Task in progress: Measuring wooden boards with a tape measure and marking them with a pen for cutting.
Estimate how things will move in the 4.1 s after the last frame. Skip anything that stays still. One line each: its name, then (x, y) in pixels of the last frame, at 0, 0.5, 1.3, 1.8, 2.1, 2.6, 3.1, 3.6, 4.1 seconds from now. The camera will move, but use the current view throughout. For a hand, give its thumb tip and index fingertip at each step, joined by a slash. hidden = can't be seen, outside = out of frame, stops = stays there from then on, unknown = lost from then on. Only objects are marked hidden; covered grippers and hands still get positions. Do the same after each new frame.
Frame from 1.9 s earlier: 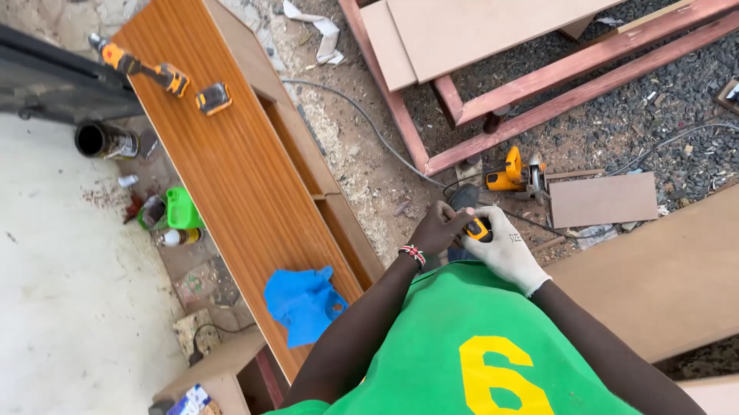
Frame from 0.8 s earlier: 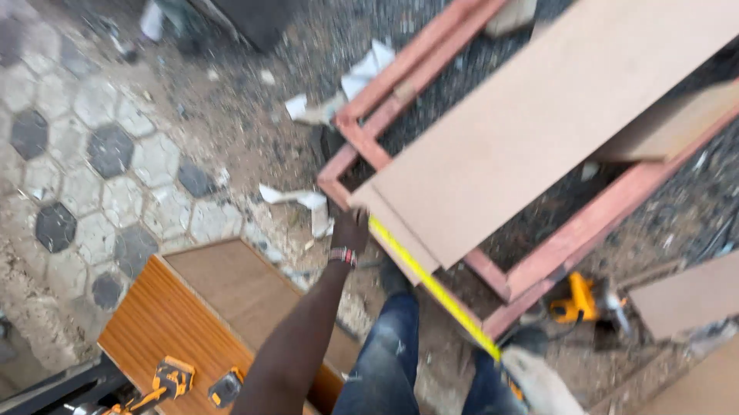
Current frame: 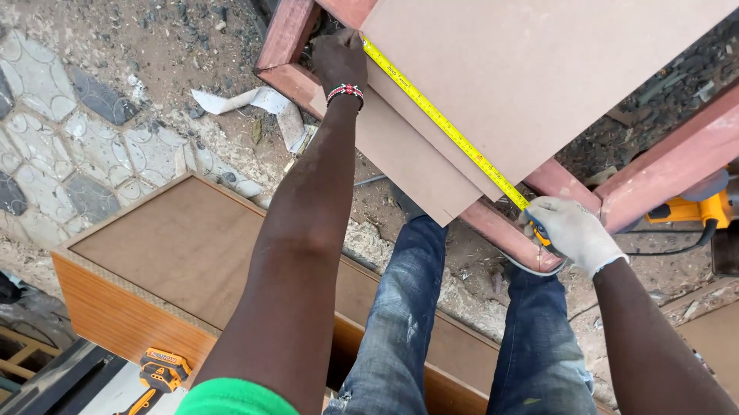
yellow tape measure: (537, 228) (542, 223) (538, 224) (484, 246) (485, 251) (481, 255) (483, 256) (488, 258) (521, 243)
left hand: (356, 34)/(360, 37) (347, 34)/(354, 33) (340, 43)/(337, 54) (303, 88)/(311, 88) (309, 88)/(313, 86) (309, 89)/(312, 103) (310, 87)/(311, 102) (306, 88)/(306, 86) (330, 60)/(326, 52)
right hand: (534, 223)/(523, 228) (528, 223)/(520, 226) (526, 226)/(520, 227) (469, 222)/(469, 244) (467, 229)/(466, 249) (463, 231)/(461, 250) (464, 233)/(459, 248) (471, 232)/(467, 250) (504, 218)/(504, 239)

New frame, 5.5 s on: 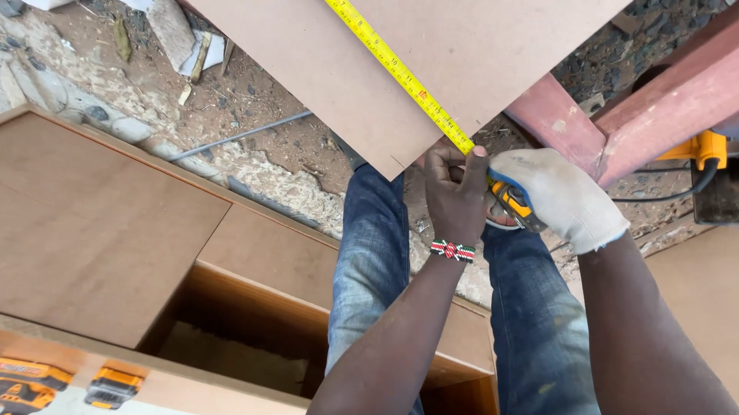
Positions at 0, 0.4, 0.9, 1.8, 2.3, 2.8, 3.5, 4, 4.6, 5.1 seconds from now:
yellow tape measure: (509, 199) (490, 217) (476, 224) (456, 233) (458, 230) (464, 226) (464, 230) (465, 228) (454, 223) (462, 225)
left hand: (477, 151)/(465, 158) (450, 154)/(468, 155) (416, 158)/(442, 155) (401, 164)/(428, 168) (409, 162)/(430, 167) (414, 176)/(427, 162) (416, 181)/(429, 165) stops
right hand: (493, 199)/(486, 175) (482, 188)/(494, 202) (477, 203)/(467, 197) (445, 201)/(439, 188) (452, 201)/(444, 193) (456, 199)/(443, 181) (435, 202)/(427, 196) (451, 193)/(448, 184) (443, 198)/(441, 193) (449, 197)/(446, 194)

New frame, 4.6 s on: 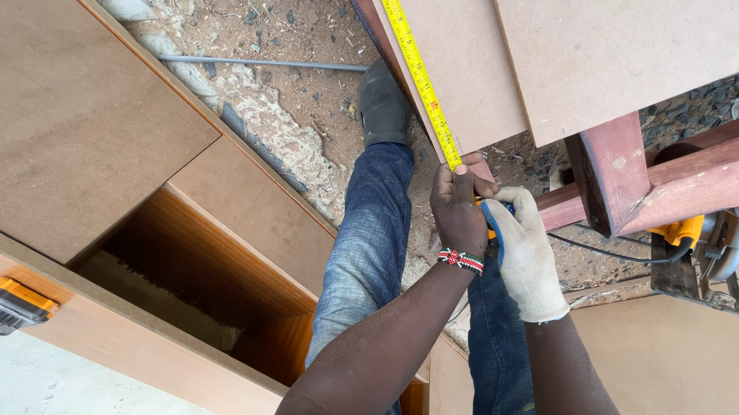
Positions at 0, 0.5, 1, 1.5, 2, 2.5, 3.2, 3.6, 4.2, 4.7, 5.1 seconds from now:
yellow tape measure: (488, 225) (498, 228) (571, 211) (580, 215) (577, 213) (577, 209) (575, 211) (576, 212) (604, 224) outside outside
left hand: (462, 171)/(479, 157) (462, 170)/(482, 159) (555, 142)/(570, 145) (560, 148)/(580, 152) (562, 149)/(576, 150) (565, 154)/(572, 143) (566, 156)/(578, 134) (564, 159)/(576, 139) (579, 180)/(547, 147) (469, 275)/(489, 251) outside
right hand: (491, 196)/(486, 191) (495, 197)/(488, 194) (586, 183)/(573, 185) (598, 187)/(581, 195) (593, 191)/(584, 188) (585, 177)/(579, 173) (582, 178)/(575, 175) (584, 179)/(576, 175) (624, 201)/(615, 194) outside outside

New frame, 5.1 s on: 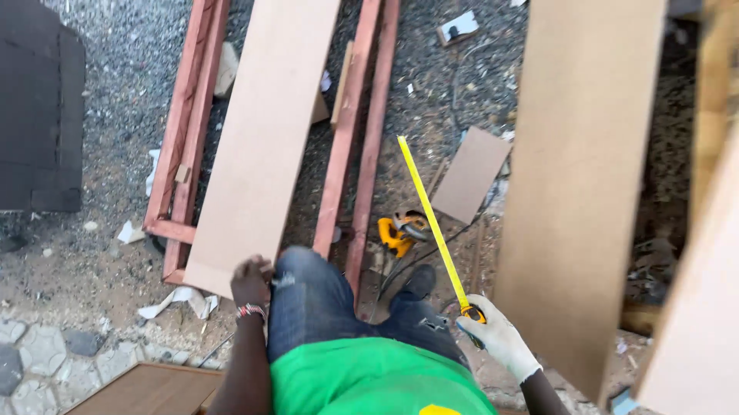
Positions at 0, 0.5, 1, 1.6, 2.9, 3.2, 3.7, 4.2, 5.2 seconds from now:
yellow tape measure: (472, 317) (557, 240) outside outside outside outside outside outside outside
long pale MDF board: (263, 133) (263, 133) (263, 133) (263, 133) (263, 133) (263, 133) (263, 133) (263, 133) outside
left hand: (257, 256)/(263, 258) (368, 117)/(375, 123) outside outside outside outside outside outside outside
right hand: (459, 320)/(459, 305) (545, 238)/(537, 221) outside outside outside outside outside outside outside

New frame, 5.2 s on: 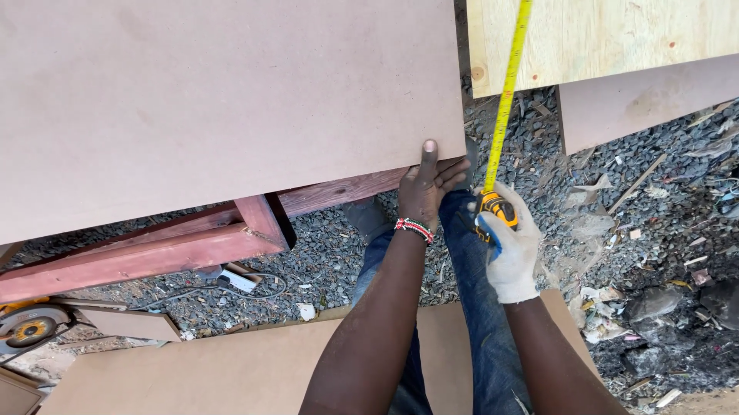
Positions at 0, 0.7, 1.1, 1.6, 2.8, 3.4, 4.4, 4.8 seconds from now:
yellow tape measure: (495, 212) (482, 233) (438, 233) (405, 211) (399, 214) (401, 214) (371, 236) (345, 259)
long pale MDF board: (231, 98) (181, 119) (121, 123) (98, 131) (77, 165) stops
left hand: (435, 143)/(454, 150) (374, 188)/(396, 191) (304, 196)/(332, 202) (303, 192)/(329, 201) (381, 167)/(394, 162) (382, 168)/(393, 162) (350, 211)/(356, 203) (331, 212)/(343, 208)
right hand: (480, 214)/(496, 185) (467, 236)/(484, 207) (429, 238)/(438, 210) (391, 215)/(402, 188) (377, 213)/(385, 188) (380, 215)/(386, 189) (357, 241)/(362, 212) (329, 260)/(340, 235)

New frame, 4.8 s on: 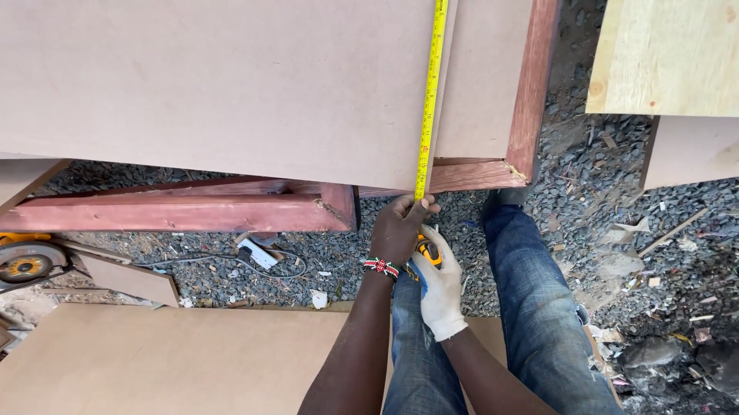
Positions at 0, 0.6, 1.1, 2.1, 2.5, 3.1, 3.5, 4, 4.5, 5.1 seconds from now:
yellow tape measure: (427, 250) (423, 245) (431, 245) (444, 288) outside outside outside outside outside outside
left hand: (426, 199)/(432, 198) (416, 200)/(427, 196) (422, 198)/(434, 194) (390, 306)/(392, 260) (293, 405)/(332, 380) outside outside outside outside outside
right hand: (411, 248)/(421, 225) (406, 238)/(418, 215) (414, 241)/(424, 217) (430, 297)/(438, 261) outside/(340, 384) outside outside outside outside outside

